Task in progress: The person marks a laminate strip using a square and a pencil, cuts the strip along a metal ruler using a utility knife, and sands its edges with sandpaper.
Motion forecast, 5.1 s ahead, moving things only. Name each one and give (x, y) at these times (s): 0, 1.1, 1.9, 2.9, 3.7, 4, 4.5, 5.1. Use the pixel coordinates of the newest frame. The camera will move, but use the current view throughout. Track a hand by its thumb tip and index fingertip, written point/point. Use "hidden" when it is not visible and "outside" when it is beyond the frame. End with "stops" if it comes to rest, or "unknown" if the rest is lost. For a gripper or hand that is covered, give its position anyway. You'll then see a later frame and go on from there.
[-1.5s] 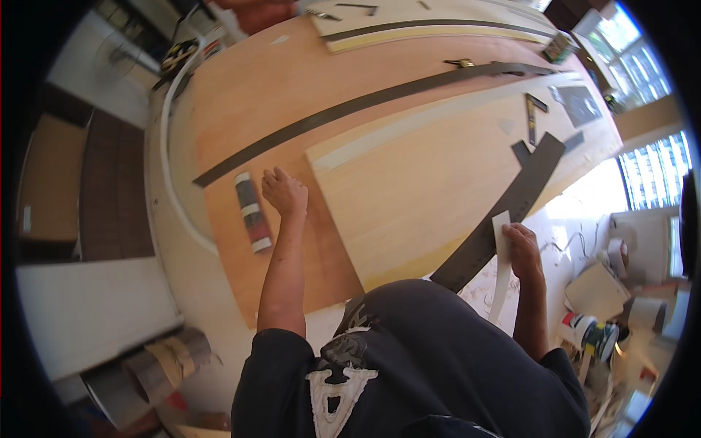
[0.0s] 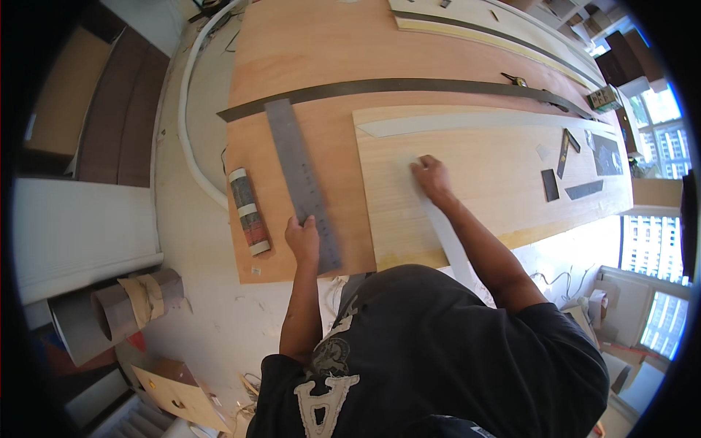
wide gray laminate straightedge: (300, 181) (450, 164) (470, 160) stops
white laminate strip: (447, 237) (453, 185) (500, 223) (508, 211) (509, 212) (509, 214) (507, 215) (500, 218)
silver utility knife: outside outside outside outside (361, 33) (360, 47) (349, 40) (450, 159)
left hand: (310, 216)/(308, 217) (422, 206)/(414, 196) (432, 95)/(423, 89) (407, 16)/(402, 12) (372, 5)/outside (363, 25)/(366, 19) (344, 39)/(344, 36) (458, 156)/(444, 146)
right hand: (409, 162)/(416, 161) (456, 191)/(463, 176) (510, 172)/(510, 165) (514, 172)/(516, 165) (515, 173)/(518, 164) (517, 173)/(519, 168) (512, 172)/(515, 163) (503, 164)/(510, 158)

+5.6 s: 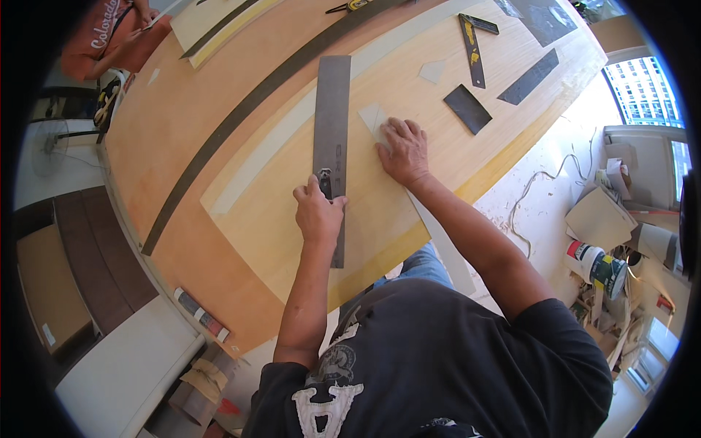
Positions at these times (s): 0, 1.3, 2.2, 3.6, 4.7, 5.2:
wide gray laminate straightedge: (331, 157) (302, 148) (313, 153) (303, 181) (347, 191) (377, 183)
white laminate strip: (419, 208) (418, 217) (419, 224) (379, 127) (423, 253) (410, 231)
silver utility knife: (325, 184) (259, 230) stops
left hand: (343, 194)/(314, 179) (296, 188)/(277, 179) (316, 191)/(288, 175) (322, 190)/(288, 170) (340, 212)/(344, 189) (365, 212)/(352, 185)
right hand: (380, 145)/(384, 124) (385, 142)/(386, 123) (384, 140)/(386, 121) (384, 141)/(386, 126) (380, 158)/(376, 138) (379, 152)/(388, 125)

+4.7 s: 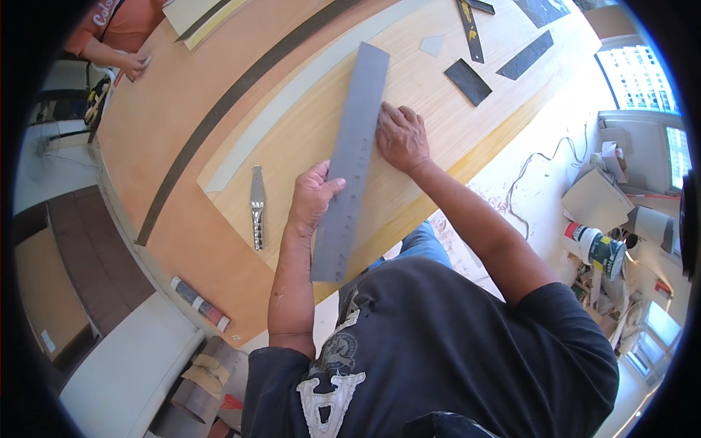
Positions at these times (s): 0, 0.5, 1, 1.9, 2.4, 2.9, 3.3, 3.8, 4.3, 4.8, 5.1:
wide gray laminate straightedge: (352, 161) (380, 154) stops
white laminate strip: (435, 219) (419, 194) stops
left hand: (346, 181)/(349, 160) (370, 184)/(356, 156) (373, 188)/(362, 173) stops
right hand: (383, 129)/(379, 110) (382, 122)/(391, 96) (387, 125)/(391, 100) stops

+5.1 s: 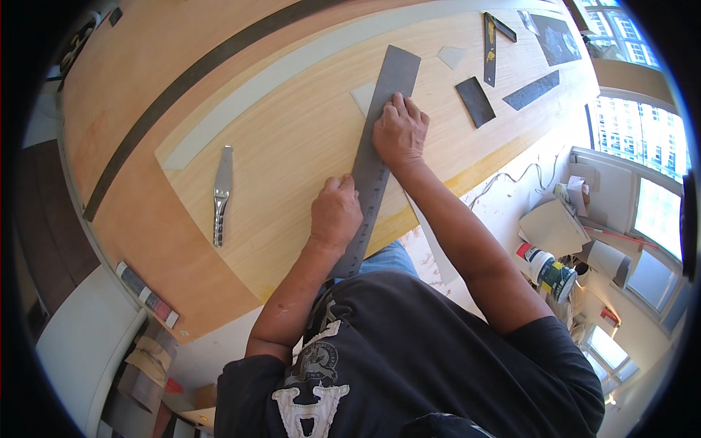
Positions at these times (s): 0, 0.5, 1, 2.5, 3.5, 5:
silver utility knife: (222, 195) (222, 195) (222, 195) (222, 195) (222, 195) (246, 195)
left hand: (356, 190)/(349, 175) (337, 195)/(329, 179) (324, 176)/(314, 156) (367, 157)/(370, 137) (366, 156)/(371, 138) (241, 183)/(236, 181)
right hand: (384, 116)/(388, 106) (381, 110)/(388, 84) (377, 114)/(385, 86) (389, 115)/(396, 92) (388, 111)/(397, 90) (382, 109)/(389, 82)

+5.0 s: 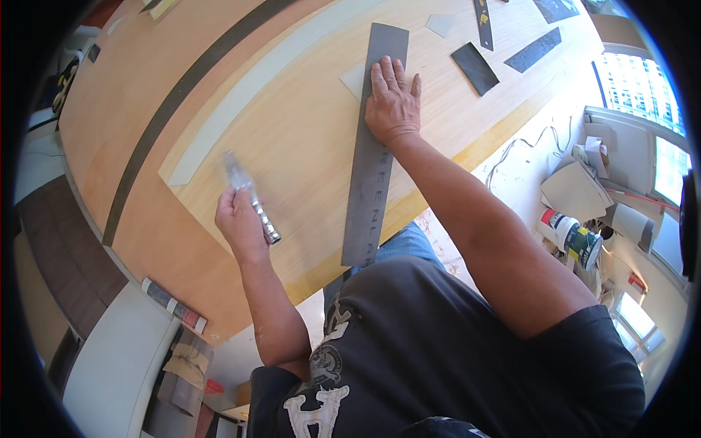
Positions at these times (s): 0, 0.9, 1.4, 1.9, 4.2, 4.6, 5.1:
silver utility knife: (251, 198) (359, 76) (359, 72) (359, 81) (355, 77) (361, 72) (360, 70)
left hand: (245, 187)/(241, 186) (361, 107)/(349, 77) (363, 101)/(349, 74) (358, 120)/(349, 86) (354, 114)/(343, 81) (361, 102)/(350, 72) (365, 97)/(349, 71)

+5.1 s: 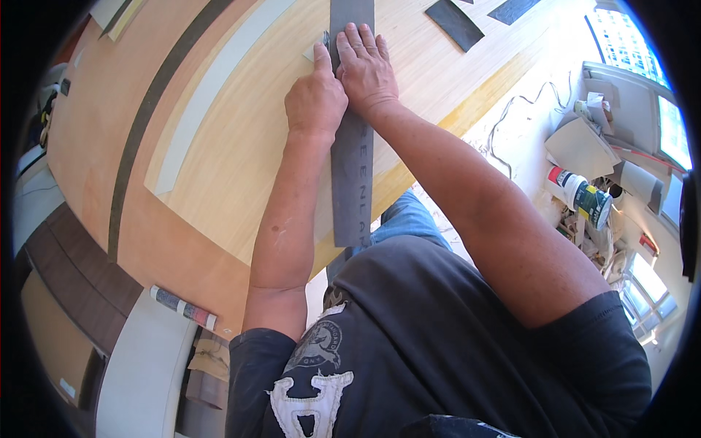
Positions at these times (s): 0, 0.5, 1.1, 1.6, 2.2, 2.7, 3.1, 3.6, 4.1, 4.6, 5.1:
silver utility knife: (325, 43) (326, 81) (322, 43) (327, 42) (326, 85) (325, 45) (327, 60) (265, 90) (247, 118) stops
left hand: (336, 70)/(315, 45) (330, 121)/(316, 87) (328, 74)/(311, 46) (334, 75)/(317, 46) (330, 122)/(317, 88) (331, 78)/(317, 49) (332, 94)/(319, 62) (280, 120)/(263, 93) (318, 51)/(316, 43) (324, 37)/(307, 33) (332, 42)/(321, 45)

